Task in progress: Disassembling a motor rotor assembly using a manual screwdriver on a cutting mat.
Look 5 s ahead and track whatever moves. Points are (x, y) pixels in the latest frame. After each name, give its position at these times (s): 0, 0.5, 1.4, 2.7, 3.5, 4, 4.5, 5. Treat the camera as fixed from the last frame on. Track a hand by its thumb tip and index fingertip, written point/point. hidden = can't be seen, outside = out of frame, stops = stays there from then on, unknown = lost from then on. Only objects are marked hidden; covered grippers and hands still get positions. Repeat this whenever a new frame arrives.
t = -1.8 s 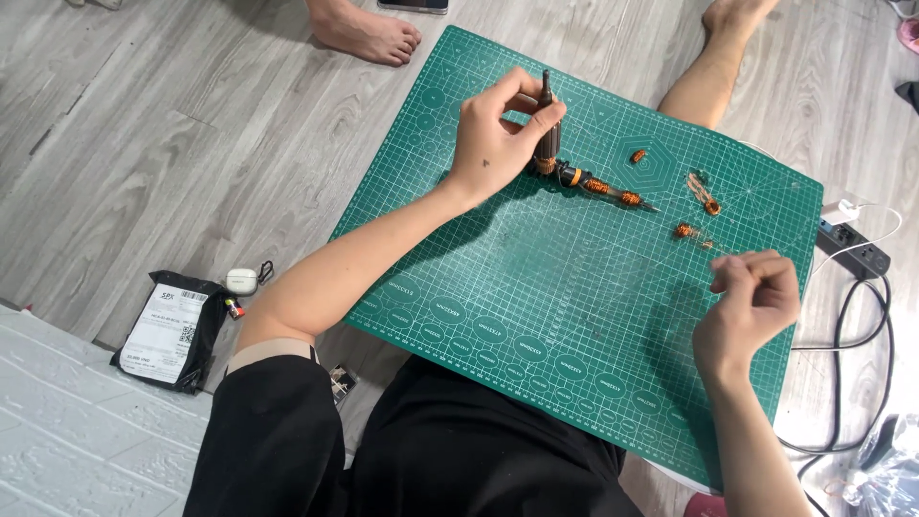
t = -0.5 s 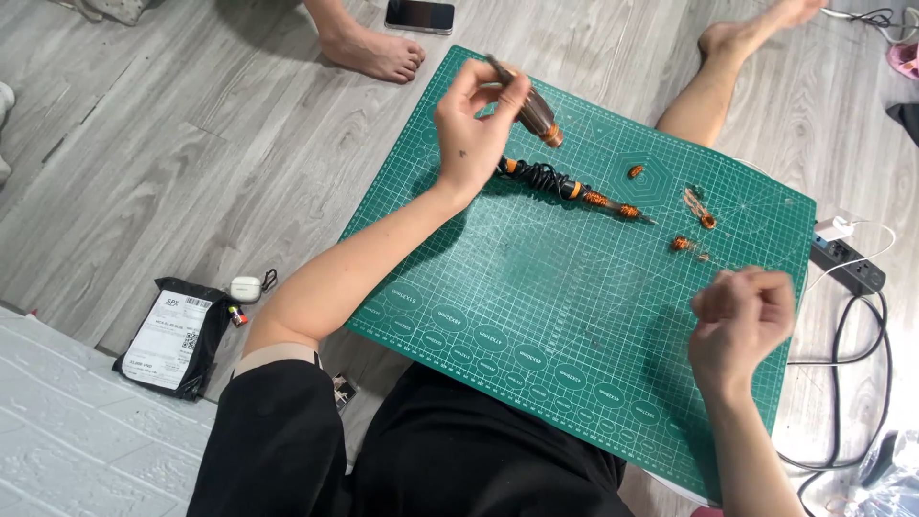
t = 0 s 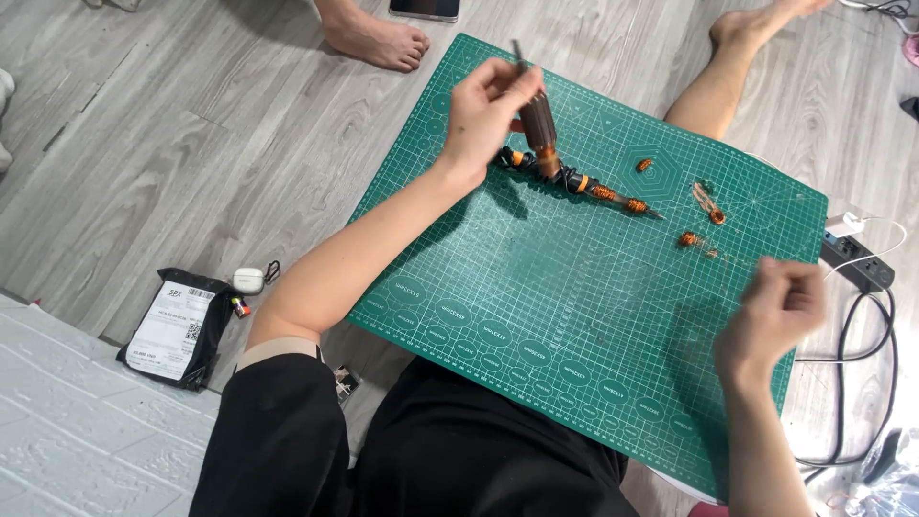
brown and orange screwdriver: (536, 115) (585, 204) (594, 220) (594, 259) (592, 275) (591, 298) (592, 278) (589, 291)
left hand: (537, 75)/(534, 88) (603, 222)/(595, 207) (600, 240)/(604, 208) (609, 276)/(614, 253) (602, 289)/(612, 270) (593, 307)/(603, 295) (601, 288)/(609, 271) (596, 304)/(612, 284)
right hand: (765, 265)/(768, 282) (810, 280)/(818, 279) (681, 271)/(744, 248) (618, 281)/(612, 274) (621, 296)/(619, 286) (638, 284)/(640, 281) (625, 292)/(619, 275) (642, 274)/(641, 271)

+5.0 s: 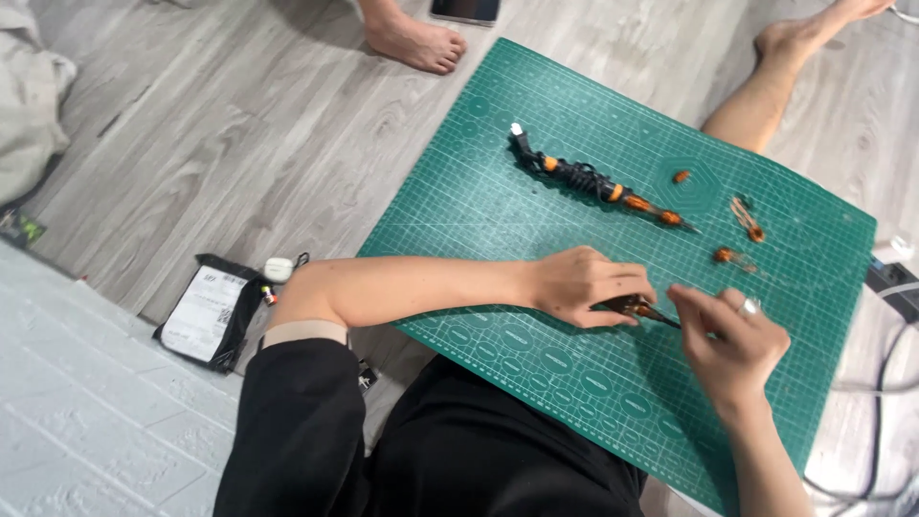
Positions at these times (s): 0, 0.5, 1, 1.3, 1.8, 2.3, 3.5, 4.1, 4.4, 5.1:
brown and orange screwdriver: (623, 304) (627, 304) (627, 296) (629, 293) (627, 297) (626, 265) (632, 262) (639, 298) (638, 283) (617, 295)
left hand: (629, 318)/(647, 300) (630, 308)/(646, 300) (635, 301)/(646, 289) (636, 293)/(646, 284) (644, 287)/(647, 296) (639, 249)/(646, 256) (635, 245)/(649, 250) (654, 307)/(659, 307) (647, 281)/(652, 271) (636, 297)/(651, 297)
right hand: (680, 292)/(679, 289) (704, 286)/(701, 290) (655, 290)/(657, 286) (679, 280)/(682, 276) (717, 273)/(735, 273) (733, 262)/(737, 261) (661, 316)/(646, 316) (689, 289)/(697, 283) (670, 294)/(672, 277) (669, 289)/(672, 281)

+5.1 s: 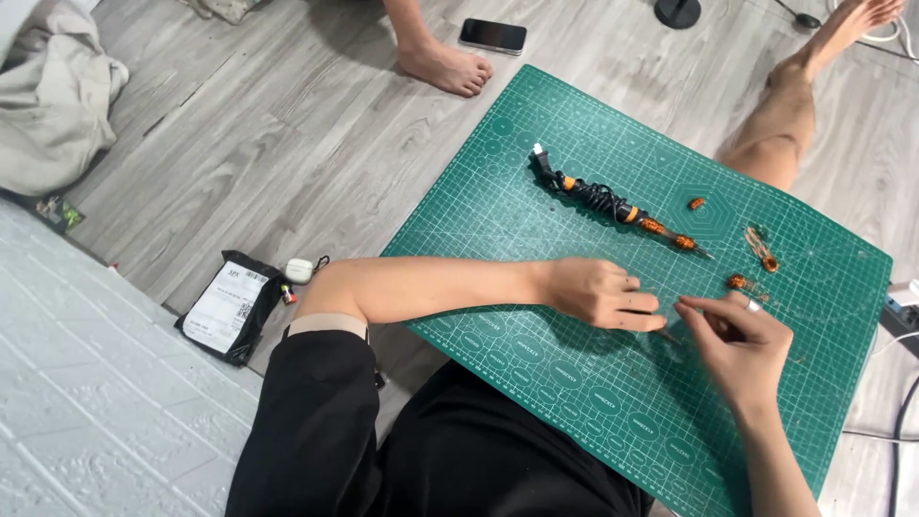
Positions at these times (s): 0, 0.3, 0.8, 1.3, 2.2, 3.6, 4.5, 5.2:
brown and orange screwdriver: (629, 312) (641, 305) (628, 292) (640, 313) (643, 323) (654, 279) (647, 277) (659, 291)
left hand: (648, 315)/(663, 315) (649, 309)/(676, 312) (638, 294)/(653, 291) (652, 312)/(674, 320) (659, 329)/(689, 339) (668, 279)/(668, 269) (652, 282)/(663, 267) (655, 282)/(671, 280)
right hand: (681, 309)/(684, 301) (675, 324)/(667, 301) (677, 301)/(672, 303) (683, 315)/(682, 305) (692, 303)/(696, 297) (663, 313)/(664, 309) (660, 315)/(659, 310) (700, 287)/(696, 287)

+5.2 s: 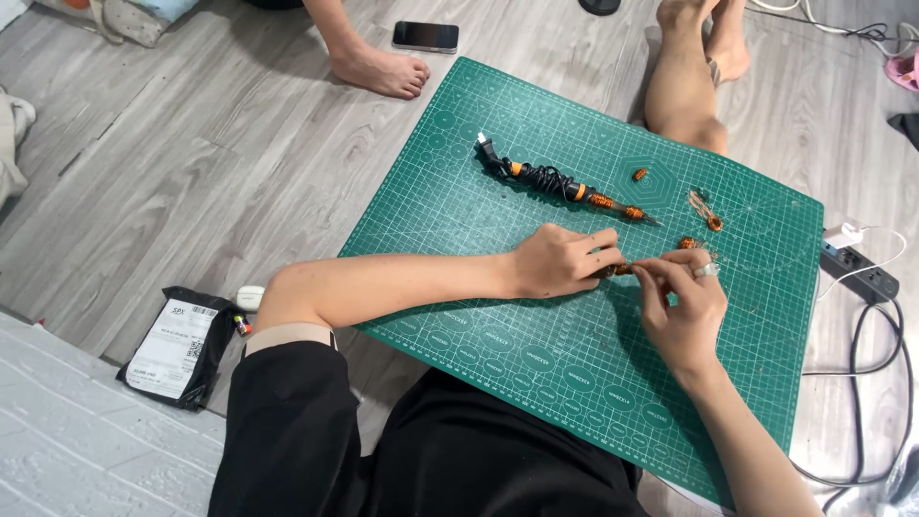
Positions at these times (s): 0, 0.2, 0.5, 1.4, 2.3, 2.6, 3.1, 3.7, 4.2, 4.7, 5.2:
brown and orange screwdriver: (607, 270) (608, 272) (607, 287) (602, 256) (609, 250) (598, 259) (595, 270) (592, 280) (605, 242) (600, 228) (595, 198)
left hand: (603, 263)/(616, 258) (616, 267)/(626, 263) (603, 286)/(624, 278) (605, 263)/(619, 252) (623, 256)/(627, 241) (618, 261)/(610, 250) (614, 272)/(611, 272) (615, 301)/(629, 290) (630, 253)/(633, 233) (618, 231)/(621, 218) (605, 181)/(608, 175)
right hand: (643, 262)/(640, 262) (654, 258)/(650, 258) (636, 279)/(634, 276) (649, 263)/(646, 266) (629, 289)/(622, 273) (648, 282)/(645, 262) (655, 282)/(658, 266) (630, 279)/(632, 277) (638, 279)/(640, 270) (638, 279)/(626, 283) (602, 292)/(604, 269)

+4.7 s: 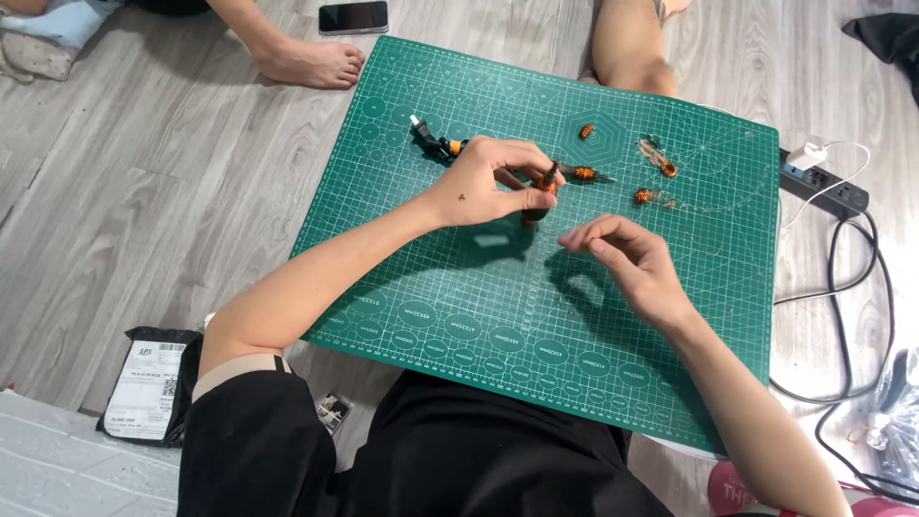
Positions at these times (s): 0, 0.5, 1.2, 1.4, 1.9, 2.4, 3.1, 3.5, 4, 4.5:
brown and orange screwdriver: (540, 197) (532, 165) (534, 162) (527, 161) (521, 149) (510, 126) (513, 147) (516, 157) (510, 128) (505, 164)
left hand: (558, 197)/(560, 182) (538, 145)/(542, 138) (532, 132)/(538, 130) (530, 133)/(533, 130) (515, 114)/(521, 114) (495, 108)/(503, 92) (521, 141)/(528, 128) (530, 147)/(537, 128) (492, 105)/(501, 94) (518, 150)/(526, 141)
right hand: (591, 242)/(579, 248) (559, 260)/(557, 237) (565, 259)/(580, 260) (664, 234)/(664, 260) (584, 256)/(597, 273) (586, 278)/(578, 276) (644, 251)/(662, 254) (630, 255)/(643, 271) (570, 304)/(561, 277) (669, 226)/(678, 237)

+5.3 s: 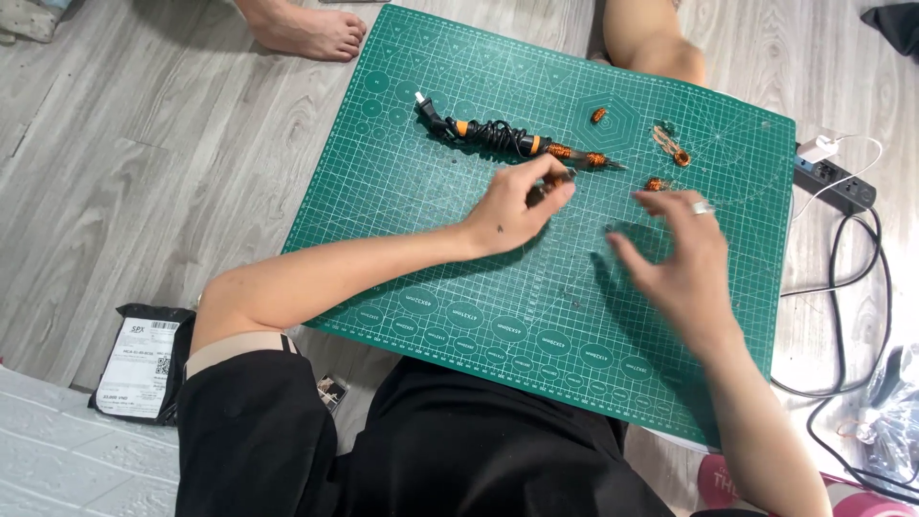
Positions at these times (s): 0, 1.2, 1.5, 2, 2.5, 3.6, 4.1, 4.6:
brown and orange screwdriver: (546, 184) (571, 230) (576, 247) (575, 245) (572, 243) (577, 251) (565, 215) (575, 266)
left hand: (571, 185)/(568, 189) (588, 236)/(608, 208) (584, 256)/(602, 224) (588, 256)/(593, 240) (589, 255)/(588, 232) (589, 261)/(595, 238) (588, 228)/(587, 205) (586, 276)/(603, 259)
right hand: (611, 231)/(636, 189) (611, 239)/(604, 239) (619, 233)/(610, 232) (606, 243)/(598, 235) (624, 224)/(617, 234) (621, 223)/(617, 227) (604, 234)/(596, 239) (616, 227)/(615, 231)

